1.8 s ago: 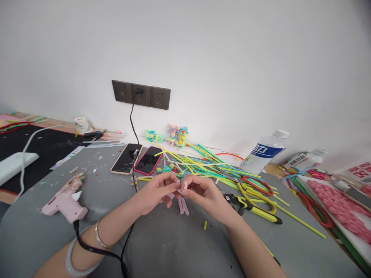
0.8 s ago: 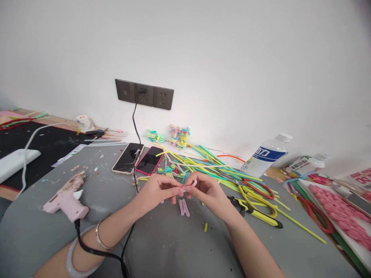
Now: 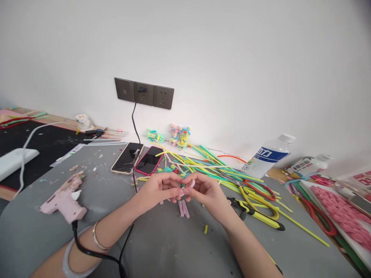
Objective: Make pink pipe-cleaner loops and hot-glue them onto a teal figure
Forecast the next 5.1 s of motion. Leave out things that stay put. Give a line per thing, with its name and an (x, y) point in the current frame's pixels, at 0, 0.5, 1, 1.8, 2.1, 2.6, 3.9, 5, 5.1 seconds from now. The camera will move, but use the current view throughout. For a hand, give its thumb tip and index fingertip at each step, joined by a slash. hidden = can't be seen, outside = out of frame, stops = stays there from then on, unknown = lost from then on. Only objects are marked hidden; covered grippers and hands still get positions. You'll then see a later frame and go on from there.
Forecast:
small pink pipe-cleaner loop: (188, 188) (188, 186) (186, 188) (187, 196) (188, 191) (188, 191) (185, 191) (184, 219) (185, 221)
left hand: (187, 191)/(187, 185) (184, 186)/(180, 186) (185, 191)/(179, 189) (187, 203)/(179, 199) (186, 197)/(183, 203) (184, 196)/(182, 204) (188, 197)/(184, 201) (188, 227)/(185, 227) (188, 231)/(185, 230)
right hand: (183, 189)/(184, 185) (182, 188)/(185, 191) (181, 192)/(186, 195) (182, 202)/(186, 203) (183, 196)/(189, 195) (186, 190)/(187, 195) (185, 192)/(184, 190) (184, 221)/(186, 217) (183, 223)/(183, 214)

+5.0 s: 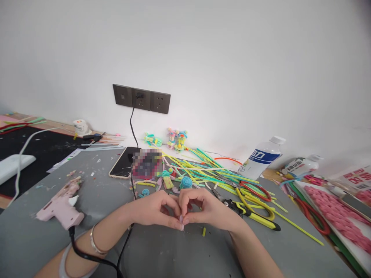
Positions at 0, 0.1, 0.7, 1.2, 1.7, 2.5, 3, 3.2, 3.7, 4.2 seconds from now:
small pink pipe-cleaner loop: (181, 222) (182, 224) (182, 200) (183, 202) (178, 191) (178, 191) (169, 201) (168, 204) (169, 201) (169, 201)
left hand: (186, 230)/(183, 230) (185, 233)/(183, 233) (184, 204)/(180, 208) (182, 203)/(181, 209) (179, 194)/(179, 200) (180, 194)/(179, 198) (170, 199)/(170, 203) (167, 201)/(169, 206) (158, 190)/(165, 196) (161, 198)/(166, 201)
right hand: (181, 224)/(184, 219) (181, 226)/(180, 217) (182, 198)/(183, 198) (182, 201)/(185, 202) (180, 189)/(180, 192) (180, 188)/(179, 193) (183, 183)/(181, 185) (184, 183)/(180, 184) (176, 197)/(173, 202) (170, 212)/(165, 213)

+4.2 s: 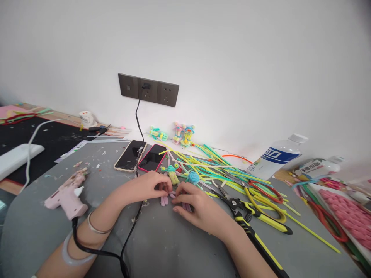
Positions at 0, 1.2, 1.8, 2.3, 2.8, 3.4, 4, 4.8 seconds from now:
long pink pipe cleaner: (188, 208) (188, 208) (188, 208) (188, 208) (189, 205) (183, 187) (187, 182) (192, 181)
teal pipe-cleaner figure: (193, 178) (193, 178) (194, 180) (187, 183) (190, 181) stops
left hand: (166, 193)/(171, 197) (168, 197)/(171, 193) (170, 182)/(173, 186) (175, 187)/(177, 189) (177, 194)/(182, 192) (184, 187)/(183, 190) stops
right hand: (175, 208)/(170, 208) (185, 189)/(184, 196) (199, 178)/(198, 194) (186, 194)/(185, 197) (190, 214)/(186, 206) (185, 186)/(186, 188) (194, 176)/(194, 182) (204, 169)/(203, 177)

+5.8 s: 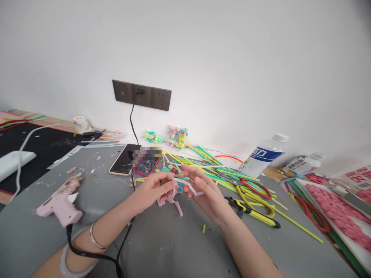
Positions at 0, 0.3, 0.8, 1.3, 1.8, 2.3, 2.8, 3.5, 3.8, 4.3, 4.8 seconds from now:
long pink pipe cleaner: (188, 185) (180, 185) (194, 192) (204, 184) (207, 185) (209, 188) (201, 212) (186, 194) (183, 192) (184, 189) (182, 189)
folded pink pipe-cleaner piece: (179, 208) (179, 208) (179, 208) (178, 215) (179, 193) (177, 189) (178, 201) (175, 189) stops
left hand: (177, 181)/(173, 191) (179, 187)/(170, 197) (185, 210)/(183, 214) (180, 212)/(179, 217) (182, 196)/(182, 195) (183, 190)/(178, 195) (184, 196)/(178, 204) (179, 193)/(174, 198) (180, 193)/(175, 200) stops
right hand: (194, 176)/(184, 170) (185, 185)/(178, 186) (178, 202)/(177, 203) (185, 182)/(188, 184) (187, 182)/(193, 184) (190, 182)/(195, 183) (183, 193)/(185, 195) (180, 191)/(180, 191) (180, 188)/(176, 193) (181, 187)/(177, 191) (182, 187)/(180, 192)

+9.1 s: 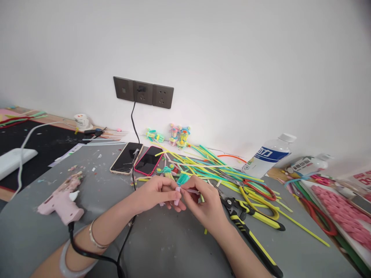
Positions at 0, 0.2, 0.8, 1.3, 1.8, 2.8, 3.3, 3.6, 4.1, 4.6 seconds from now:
long pink pipe cleaner: (187, 191) (187, 191) (188, 192) (188, 186) (184, 190) (182, 195) (182, 198) (185, 201) (183, 185) (183, 189)
folded pink pipe-cleaner piece: (177, 198) (177, 197) (177, 198) (176, 191) (184, 206) stops
left hand: (183, 194)/(179, 200) (183, 194)/(179, 201) (183, 194)/(180, 201) (182, 187)/(177, 195) (180, 188)/(177, 193) (175, 181)/(174, 187) (177, 181)/(175, 188) (178, 181)/(177, 188) (175, 177)/(177, 178) (181, 186)/(178, 191)
right hand: (182, 188)/(183, 195) (183, 189)/(183, 196) (183, 189)/(184, 198) (189, 185)/(189, 191) (185, 188)/(184, 193) (178, 189)/(183, 196) (176, 195)/(180, 200) (178, 197)/(182, 200) (184, 186)/(189, 195) (184, 188)/(189, 195)

